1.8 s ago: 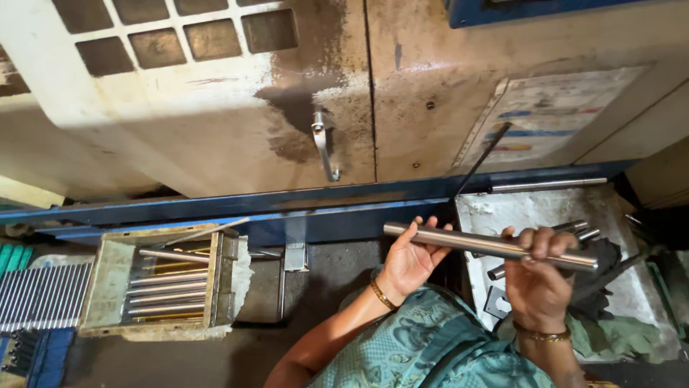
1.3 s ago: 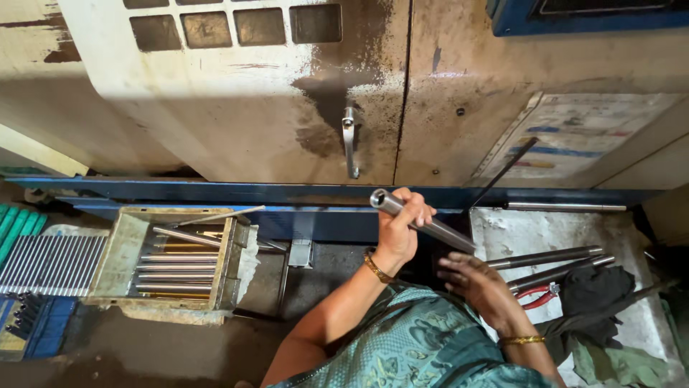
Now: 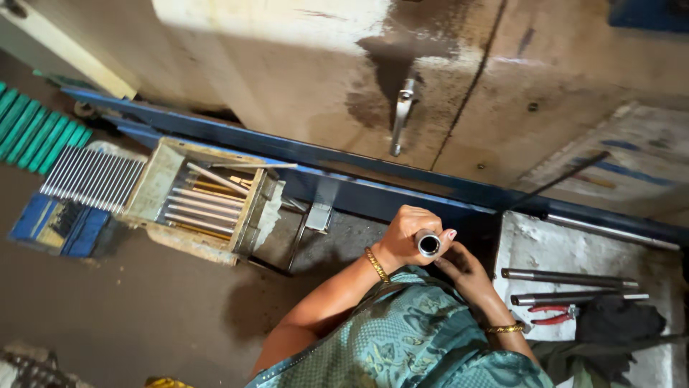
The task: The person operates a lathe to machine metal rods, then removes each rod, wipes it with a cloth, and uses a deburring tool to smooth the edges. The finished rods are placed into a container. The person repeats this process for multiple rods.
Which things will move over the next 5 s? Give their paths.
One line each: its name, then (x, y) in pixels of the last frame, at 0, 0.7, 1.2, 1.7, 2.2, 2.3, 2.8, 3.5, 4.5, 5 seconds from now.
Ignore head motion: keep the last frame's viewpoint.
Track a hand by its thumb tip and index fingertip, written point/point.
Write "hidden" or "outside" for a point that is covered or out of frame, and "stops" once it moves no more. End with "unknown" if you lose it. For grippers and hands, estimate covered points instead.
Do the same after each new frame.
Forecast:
shiny hollow steel rod: (428, 244) (310, 200) (245, 153) (214, 169) (182, 167) (180, 166) (174, 160) (174, 185) (132, 198) (134, 198)
left hand: (453, 234)/(429, 241) (281, 164)/(276, 181) (278, 171)/(273, 171) (231, 167)/(237, 171) (188, 158)/(198, 164) (191, 163)/(202, 167) (185, 170)/(194, 169) (136, 166)/(149, 176) (141, 176)/(136, 190) (139, 179)/(133, 190)
right hand: (437, 259)/(435, 246) (349, 237)/(354, 229) (288, 199)/(287, 189) (253, 198)/(257, 194) (182, 186)/(157, 163) (181, 186)/(154, 168) (183, 192)/(152, 185) (237, 193)/(215, 181) (260, 185)/(249, 171) (266, 186)/(257, 173)

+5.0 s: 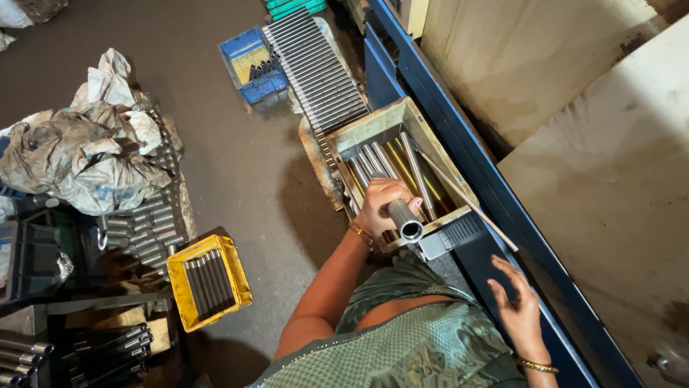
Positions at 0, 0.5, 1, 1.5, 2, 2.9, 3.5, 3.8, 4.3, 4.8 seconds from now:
shiny hollow steel rod: (399, 212) (398, 210) (399, 209) (395, 195) (441, 221) (437, 223) (424, 208) (397, 189) stops
left hand: (420, 201)/(406, 205) (420, 198)/(405, 206) (424, 200)/(411, 209) (414, 186)/(404, 197) (414, 169)/(414, 186) (444, 195)/(444, 206) (435, 209)/(437, 216) (412, 200)/(407, 202) (416, 195)/(398, 192) (419, 206)/(398, 198)
right hand: (488, 282)/(493, 262) (486, 283)/(490, 262) (483, 284)/(487, 265) (479, 284)/(487, 258) (454, 265)/(467, 236) (429, 244)/(434, 215) (456, 260)/(461, 232) (498, 317)/(502, 301) (504, 344)/(507, 329) (502, 352)/(506, 338)

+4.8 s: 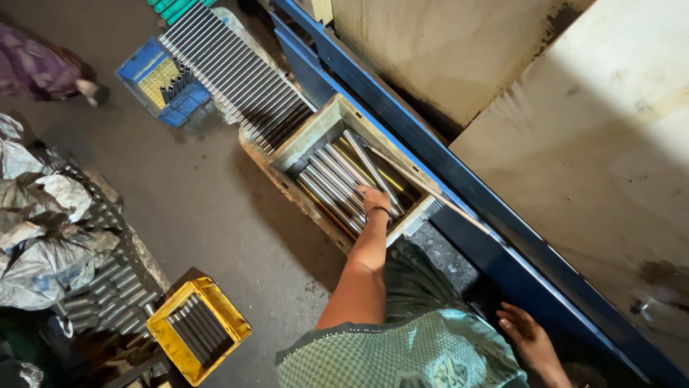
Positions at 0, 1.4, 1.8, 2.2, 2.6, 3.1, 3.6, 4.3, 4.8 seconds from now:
left hand: (386, 192)/(362, 188) (462, 207)/(447, 181) (537, 286)/(530, 266) outside/(616, 364) outside/(610, 367) outside/(598, 368) outside outside/(688, 309) outside/(678, 276)
right hand: (500, 320)/(500, 302) (566, 375)/(570, 355) outside outside outside outside outside outside outside

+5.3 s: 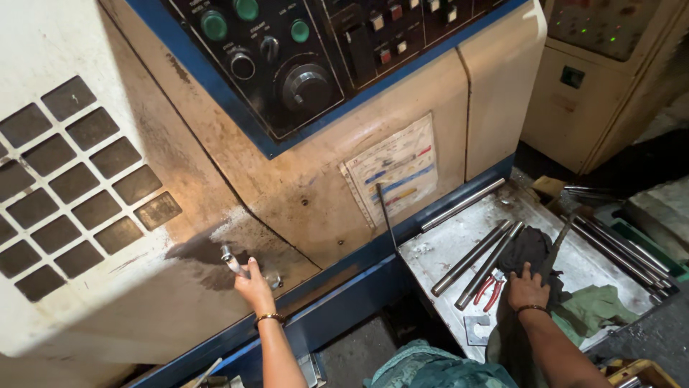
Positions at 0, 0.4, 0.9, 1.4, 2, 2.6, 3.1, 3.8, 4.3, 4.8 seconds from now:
right hand: (513, 282)/(509, 267) (512, 277)/(508, 261) (480, 288)/(484, 278) (336, 275)/(319, 262) (222, 194)/(210, 174) (226, 195)/(213, 173) (217, 175)/(219, 146) stops

